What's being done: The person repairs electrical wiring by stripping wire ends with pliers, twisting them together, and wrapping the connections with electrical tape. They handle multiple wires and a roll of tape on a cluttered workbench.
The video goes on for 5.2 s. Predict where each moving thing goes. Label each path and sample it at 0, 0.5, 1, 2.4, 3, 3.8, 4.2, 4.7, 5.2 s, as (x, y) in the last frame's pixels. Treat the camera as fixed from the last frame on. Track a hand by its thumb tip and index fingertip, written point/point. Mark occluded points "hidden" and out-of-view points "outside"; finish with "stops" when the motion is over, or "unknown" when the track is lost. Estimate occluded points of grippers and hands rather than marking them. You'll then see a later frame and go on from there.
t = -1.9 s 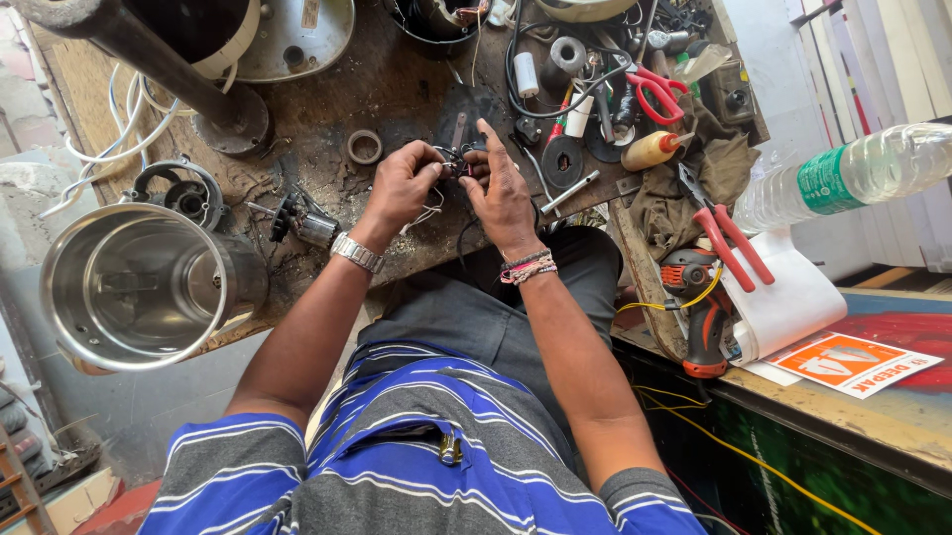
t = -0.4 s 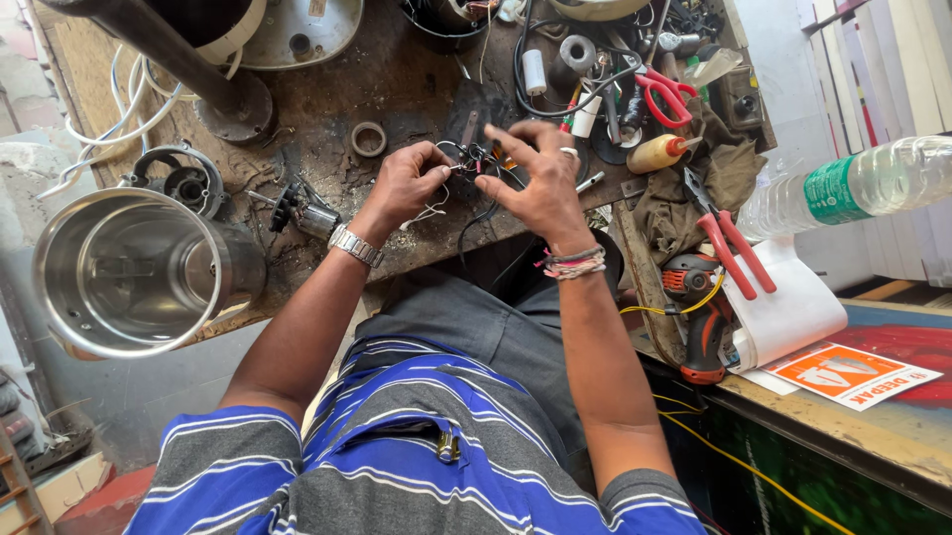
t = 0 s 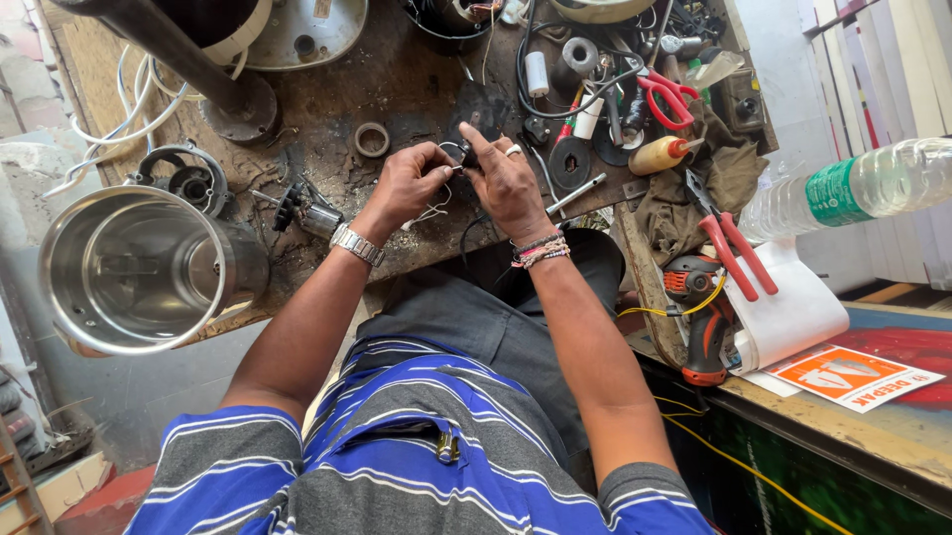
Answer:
left hand: (450, 169)/(450, 168) (450, 166)/(449, 166) (451, 167)/(450, 167) (456, 171)/(450, 170) (458, 168)/(449, 166) (457, 162)/(449, 165) (459, 161)/(449, 163) (456, 163)/(448, 162) (470, 172)/(465, 161)
right hand: (468, 173)/(465, 122) (465, 179)/(462, 131) (476, 178)/(473, 138) (472, 172)/(474, 158) (469, 174)/(471, 153) (464, 177)/(473, 165) (474, 176)/(478, 166) stops

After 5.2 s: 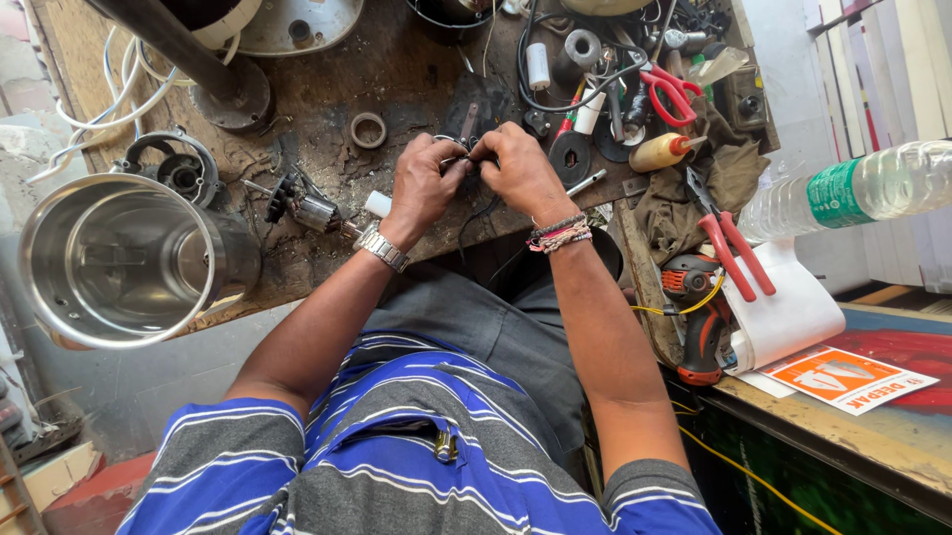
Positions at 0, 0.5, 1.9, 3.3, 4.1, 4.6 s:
left hand: (468, 165)/(463, 154) (461, 161)/(458, 159) (464, 155)/(458, 156) (455, 169)/(452, 166) (457, 158)/(449, 160) (453, 150)/(441, 155)
right hand: (481, 164)/(477, 153) (479, 146)/(479, 133) (491, 132)/(491, 130) (466, 172)/(463, 157) (464, 178)/(482, 151) (464, 167)/(471, 159)

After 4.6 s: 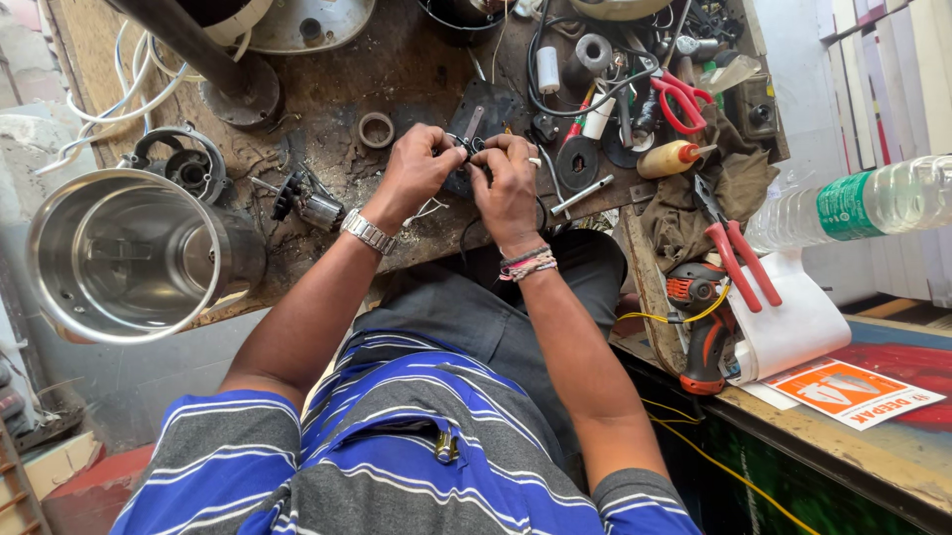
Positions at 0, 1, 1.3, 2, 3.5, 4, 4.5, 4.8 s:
right hand: (471, 169)/(478, 161) (483, 150)/(471, 141) (478, 147)/(475, 132) (474, 140)/(485, 121) (472, 171)/(478, 145) (467, 162)/(470, 153) stops

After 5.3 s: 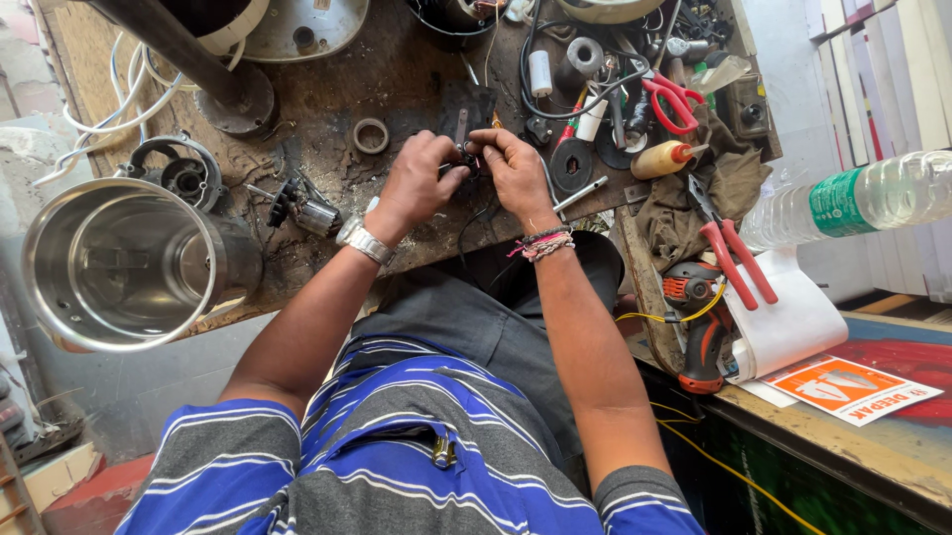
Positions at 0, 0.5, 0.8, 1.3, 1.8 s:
left hand: (464, 169)/(453, 159) (455, 165)/(453, 161) (455, 169)/(453, 163) (463, 165)/(458, 165) (389, 159)/(374, 136)
right hand: (483, 145)/(471, 133) (481, 146)/(469, 134) (479, 145)/(468, 132) (480, 146)/(471, 131) (462, 255)/(457, 248)

